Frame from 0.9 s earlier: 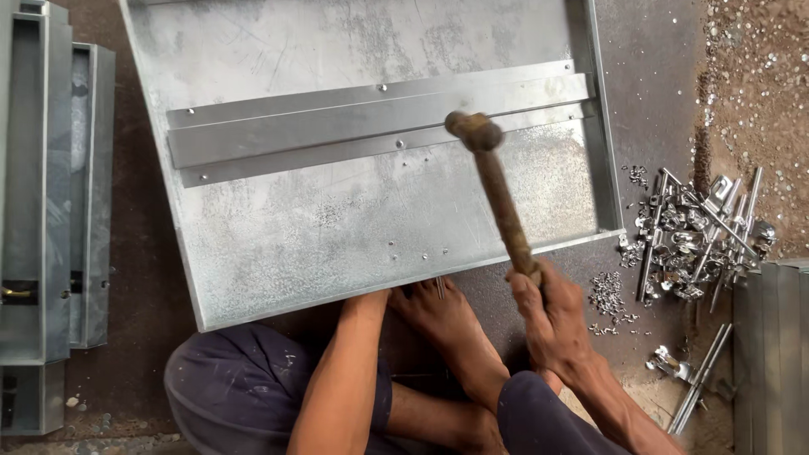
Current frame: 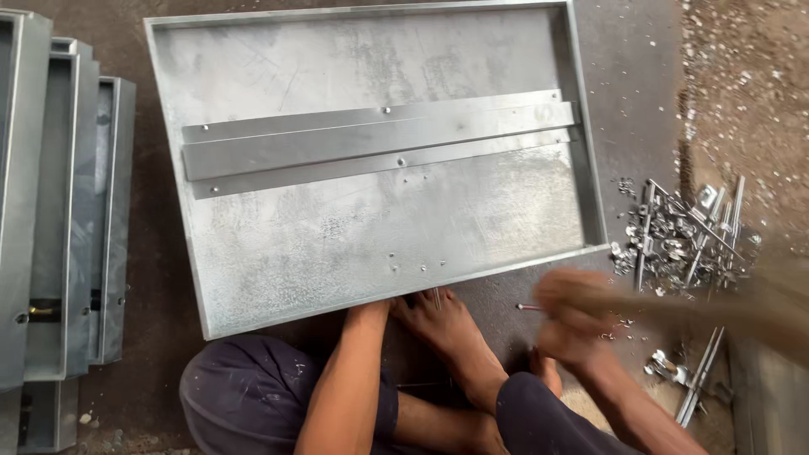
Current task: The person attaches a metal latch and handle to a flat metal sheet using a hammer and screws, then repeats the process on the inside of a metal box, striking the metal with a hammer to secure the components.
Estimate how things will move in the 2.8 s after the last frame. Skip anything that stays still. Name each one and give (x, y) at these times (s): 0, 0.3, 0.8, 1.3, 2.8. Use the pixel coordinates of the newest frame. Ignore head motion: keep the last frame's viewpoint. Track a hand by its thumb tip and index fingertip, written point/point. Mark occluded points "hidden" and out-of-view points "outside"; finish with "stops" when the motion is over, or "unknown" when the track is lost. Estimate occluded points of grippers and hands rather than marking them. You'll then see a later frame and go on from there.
wooden-handled hammer: (683, 313) (565, 197) (566, 182) (566, 170) (576, 349)
shallow galvanized metal box lid with center rib: (377, 152) (386, 167) (400, 150) (413, 138) (435, 159)
left hand: (395, 222)/(390, 210) (400, 223)/(395, 209) (429, 236)/(421, 222) (477, 350)/(475, 297) (418, 292)/(463, 218)
right hand: (557, 293)/(546, 288) (543, 288)/(564, 284) (549, 269)/(567, 255) (555, 259)/(569, 248) (596, 402)/(593, 396)

